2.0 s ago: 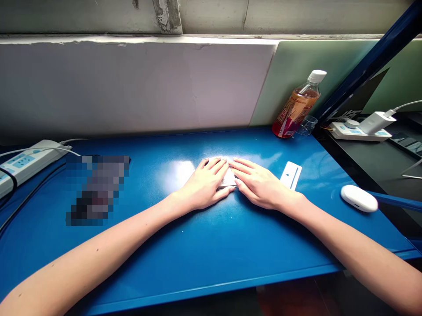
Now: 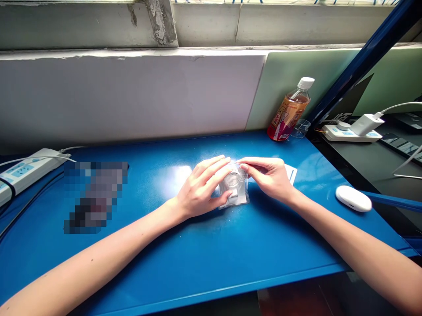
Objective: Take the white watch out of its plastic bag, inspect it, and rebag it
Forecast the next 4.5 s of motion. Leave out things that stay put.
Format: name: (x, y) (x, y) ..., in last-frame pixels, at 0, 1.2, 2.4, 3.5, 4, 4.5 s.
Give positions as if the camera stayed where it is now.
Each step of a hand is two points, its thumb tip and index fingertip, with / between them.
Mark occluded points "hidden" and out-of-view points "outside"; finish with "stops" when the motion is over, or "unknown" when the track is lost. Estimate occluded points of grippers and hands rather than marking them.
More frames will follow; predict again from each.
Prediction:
left hand: (232, 193)/(238, 169) (233, 210)/(228, 167) (234, 207)/(221, 166) (223, 207)/(216, 170) stops
right hand: (241, 168)/(235, 163) (235, 201)/(226, 166) (235, 203)/(232, 167) stops

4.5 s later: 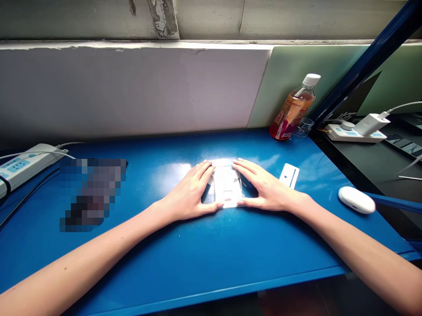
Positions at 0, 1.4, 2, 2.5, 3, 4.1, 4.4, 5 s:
left hand: (222, 206)/(217, 169) (224, 208)/(217, 170) (223, 208)/(217, 171) (224, 208)/(218, 169) (224, 208)/(216, 169) (212, 185)/(214, 172) (221, 199)/(217, 171) (219, 203)/(212, 170)
right hand: (237, 205)/(231, 166) (237, 205)/(231, 167) (239, 205)/(232, 167) (239, 205)/(233, 165) (240, 199)/(234, 165) (245, 187)/(236, 185) (242, 192)/(234, 168) (243, 197)/(236, 169)

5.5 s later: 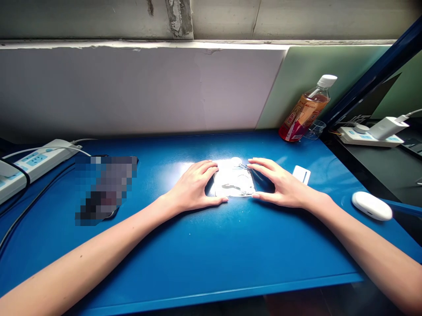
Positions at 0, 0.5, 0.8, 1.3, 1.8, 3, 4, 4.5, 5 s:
left hand: (228, 203)/(221, 170) (228, 202)/(220, 170) (228, 202)/(220, 170) (228, 202)/(220, 170) (229, 201)/(221, 170) (229, 201)/(221, 170) (222, 190)/(223, 182) (224, 197)/(225, 169) (228, 202)/(226, 172)
right hand: (254, 197)/(247, 166) (253, 198)/(248, 168) (253, 197)/(247, 165) (255, 196)/(249, 164) (254, 196)/(248, 168) (253, 197)/(247, 168) (258, 186)/(247, 182) (254, 178)/(250, 165) (250, 198)/(243, 172)

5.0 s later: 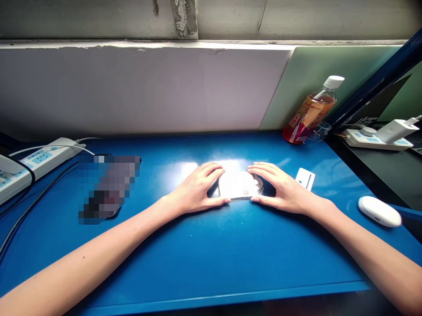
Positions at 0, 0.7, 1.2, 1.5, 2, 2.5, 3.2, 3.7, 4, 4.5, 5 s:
right hand: (252, 200)/(246, 173) (253, 206)/(246, 175) (254, 206)/(248, 171) (255, 205)/(248, 171) (254, 204)/(248, 173) (252, 199)/(248, 172) (257, 186)/(247, 174) (257, 185)/(247, 176) (258, 184)/(248, 170) (263, 183)/(251, 175) (260, 184)/(252, 180)

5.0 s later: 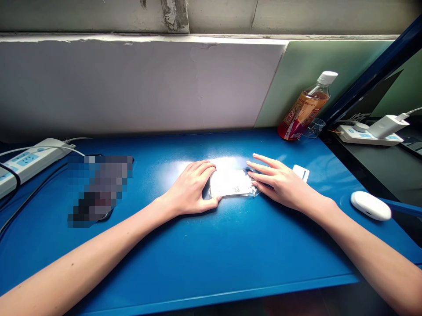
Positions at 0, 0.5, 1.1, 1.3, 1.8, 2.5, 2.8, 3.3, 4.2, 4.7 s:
right hand: (255, 182)/(247, 178) (252, 185)/(244, 177) (249, 189)/(242, 179) (248, 189)/(241, 184) (254, 185)/(248, 180) (256, 186)/(247, 171) (250, 188)/(246, 177) (250, 186)/(243, 179) (257, 188)/(248, 172) (254, 190)/(249, 177)

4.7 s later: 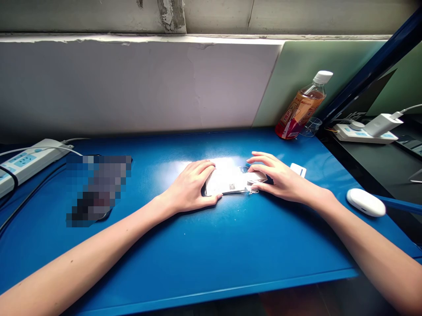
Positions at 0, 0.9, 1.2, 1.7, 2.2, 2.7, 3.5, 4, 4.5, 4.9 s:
clear plastic bag with white label: (228, 182) (227, 182) (230, 183) (237, 180) stops
white wristwatch: (255, 177) (270, 156) (263, 159) (252, 167) (246, 162) (231, 158) stops
left hand: (221, 197)/(219, 171) (217, 195)/(218, 174) (223, 200)/(219, 166) (230, 191)/(234, 163) (242, 183)/(247, 185) (247, 173)/(259, 188) (240, 173)/(257, 189) (239, 174)/(253, 191) (239, 175)/(255, 189) (239, 174)/(257, 187)
right hand: (252, 189)/(247, 176) (279, 166)/(274, 153) (272, 168)/(268, 155) (259, 178)/(257, 165) (245, 163)/(244, 159) (223, 126)/(202, 142) (225, 136)/(206, 148) (230, 128)/(205, 148) (230, 128)/(205, 150) (238, 122)/(206, 148)

